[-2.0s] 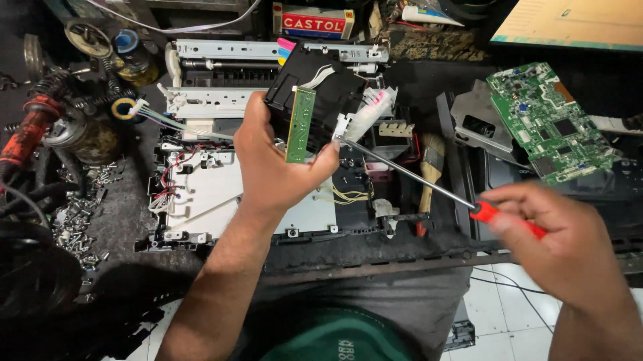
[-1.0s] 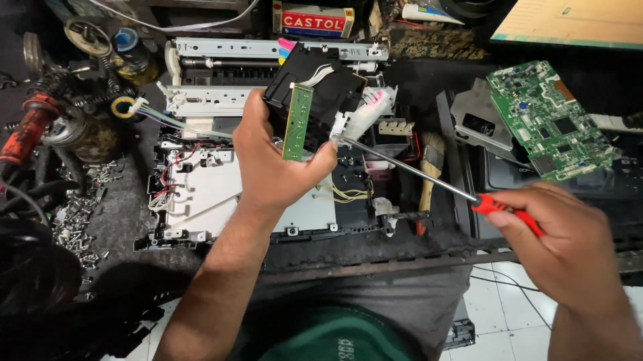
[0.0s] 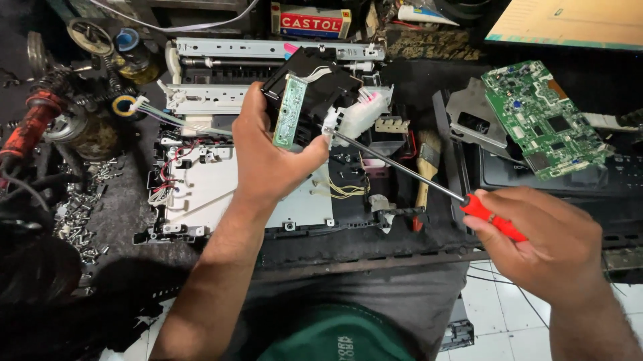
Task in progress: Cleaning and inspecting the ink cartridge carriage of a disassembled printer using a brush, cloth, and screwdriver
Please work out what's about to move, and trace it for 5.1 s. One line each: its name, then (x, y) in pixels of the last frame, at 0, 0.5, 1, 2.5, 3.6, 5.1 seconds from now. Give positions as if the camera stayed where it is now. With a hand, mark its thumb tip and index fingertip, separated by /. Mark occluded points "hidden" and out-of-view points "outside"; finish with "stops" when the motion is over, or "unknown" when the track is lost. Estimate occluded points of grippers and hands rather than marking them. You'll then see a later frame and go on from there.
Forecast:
red-handled screwdriver: (460, 200) (460, 196) (475, 202) (368, 182) (351, 179) (400, 115)
black ink cartridge carriage assembly: (312, 96) (320, 91) (321, 89) (300, 88) (298, 89) (308, 94)
left hand: (328, 132)/(294, 109) (334, 126)/(296, 113) (318, 130)/(286, 85) (294, 115)/(282, 92) (294, 113)/(285, 93) (325, 133)/(297, 93)
right hand: (467, 216)/(482, 200) (479, 219)/(479, 201) (493, 231)/(493, 209) (371, 171)/(363, 167) (360, 178)/(371, 185) (345, 120)/(350, 115)

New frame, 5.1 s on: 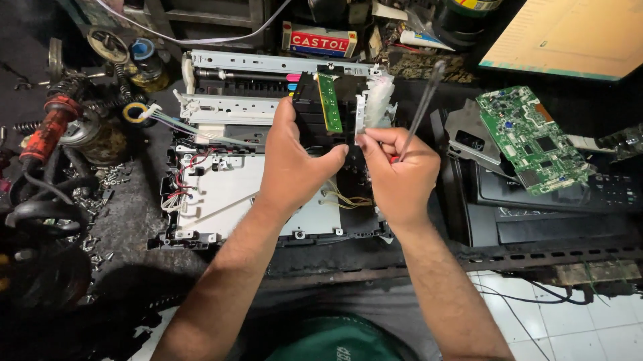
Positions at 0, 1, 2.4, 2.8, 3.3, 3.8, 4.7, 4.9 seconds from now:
red-handled screwdriver: (412, 132) (411, 137) (417, 153) (546, 188) (458, 208) (444, 205) (451, 197) (457, 204)
black ink cartridge carriage assembly: (328, 110) (328, 111) (334, 107) (332, 103) (327, 103) (334, 103) (340, 104) (345, 107)
left hand: (342, 147)/(317, 109) (343, 150)/(321, 112) (349, 150)/(315, 106) (350, 143)/(316, 102) (348, 144)/(317, 100) (353, 145)/(323, 98) (356, 150)/(327, 100) (358, 153)/(332, 106)
right hand: (360, 135)/(364, 131) (361, 139)/(363, 136) (383, 183)/(363, 147) (533, 202)/(556, 159) (477, 236)/(475, 211) (467, 227)/(459, 205) (479, 213)/(472, 195) (476, 225)/(498, 204)

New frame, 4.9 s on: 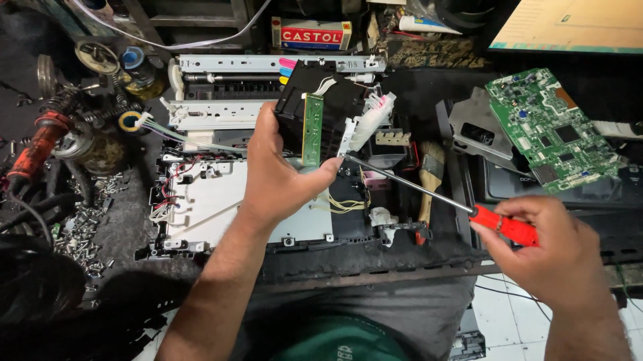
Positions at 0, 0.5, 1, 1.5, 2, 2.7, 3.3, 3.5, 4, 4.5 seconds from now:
right hand: (481, 229)/(507, 206) (468, 236)/(491, 210) (469, 244)/(495, 219) (474, 247)/(501, 225) (474, 239)/(504, 214) (485, 224)/(487, 209) (484, 223)/(480, 203) (474, 234)/(499, 217) (479, 230)/(501, 215) (485, 224)/(473, 209)

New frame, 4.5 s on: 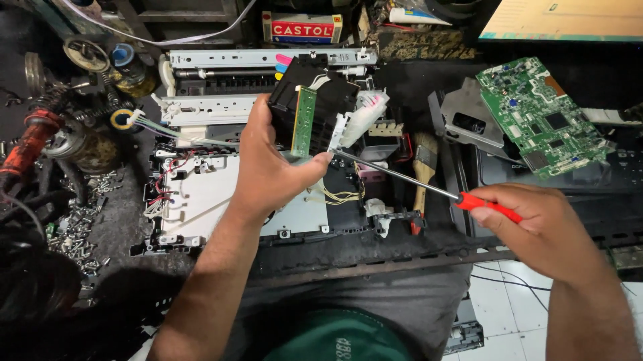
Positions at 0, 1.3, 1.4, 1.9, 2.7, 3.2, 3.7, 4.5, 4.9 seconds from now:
red-handled screwdriver: (450, 196) (484, 218) (479, 221) (432, 207) (422, 188) (411, 184) stops
black ink cartridge carriage assembly: (314, 104) (326, 107) (335, 109) (340, 140) (311, 131) (308, 136) (316, 145) (280, 137) (274, 130)
left hand: (327, 152)/(301, 103) (329, 143)/(312, 106) (332, 146)/(326, 124) (332, 165)/(313, 196) (306, 166)/(290, 166) (303, 164)/(291, 172) (316, 173)/(313, 181) (285, 143)/(256, 116) (285, 131)/(251, 94)
right hand: (477, 211)/(465, 197) (504, 246)/(495, 227) (486, 254)/(491, 228) (436, 242)/(449, 220) (420, 225)/(429, 198) (425, 197)/(431, 151) (377, 136)/(362, 132) (324, 165)/(332, 126) (304, 166)/(312, 121)

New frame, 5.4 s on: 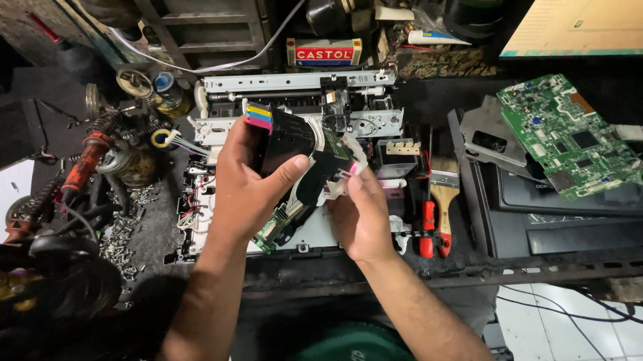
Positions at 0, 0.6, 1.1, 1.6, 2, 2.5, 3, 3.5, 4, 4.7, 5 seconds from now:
black ink cartridge carriage assembly: (301, 152) (284, 148) (261, 143) (264, 152) (256, 155) (250, 161) (257, 166) (267, 159) (294, 177) (294, 190) (291, 191)
left hand: (308, 155)/(277, 114) (284, 156)/(265, 125) (245, 157)/(237, 140) (257, 175)/(255, 152) (248, 177)/(236, 140) (244, 194)/(234, 170) (235, 203)/(231, 161) (241, 198)/(223, 133) (320, 210)/(273, 131) (305, 216)/(279, 163) (304, 223)/(276, 161)
right hand: (345, 176)/(331, 146) (359, 175)/(352, 147) (320, 235)/(339, 178) (292, 221)/(314, 198) (314, 215)/(311, 216) (337, 179)/(316, 175) (292, 227)/(293, 120) (310, 197)/(300, 114) (308, 210)/(289, 143) (322, 224)/(306, 152) (317, 225)/(303, 155)

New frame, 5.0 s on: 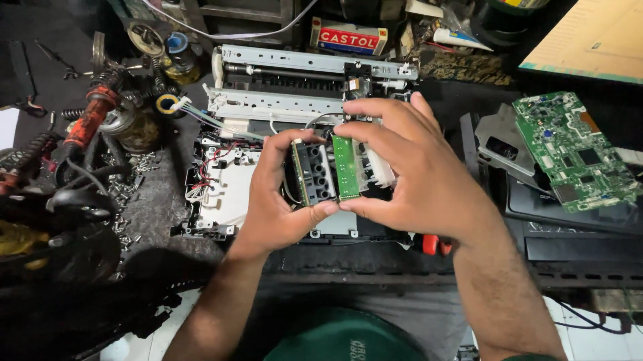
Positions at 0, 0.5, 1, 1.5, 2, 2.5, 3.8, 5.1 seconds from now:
black ink cartridge carriage assembly: (321, 170) (316, 169) (312, 169) (314, 169) (307, 169) (311, 169) (317, 163) (314, 160)
left hand: (335, 203)/(309, 137) (327, 207)/(303, 136) (325, 209)/(301, 134) (327, 208)/(300, 134) (318, 205)/(293, 135) (325, 205)/(295, 130) (331, 199)/(292, 118) (320, 193)/(286, 115)
right hand: (341, 208)/(339, 134) (343, 211)/(325, 130) (335, 211)/(320, 136) (339, 198)/(326, 128) (339, 218)/(320, 140) (341, 207)/(317, 138) (338, 200)/(326, 139) (339, 199)/(328, 151)

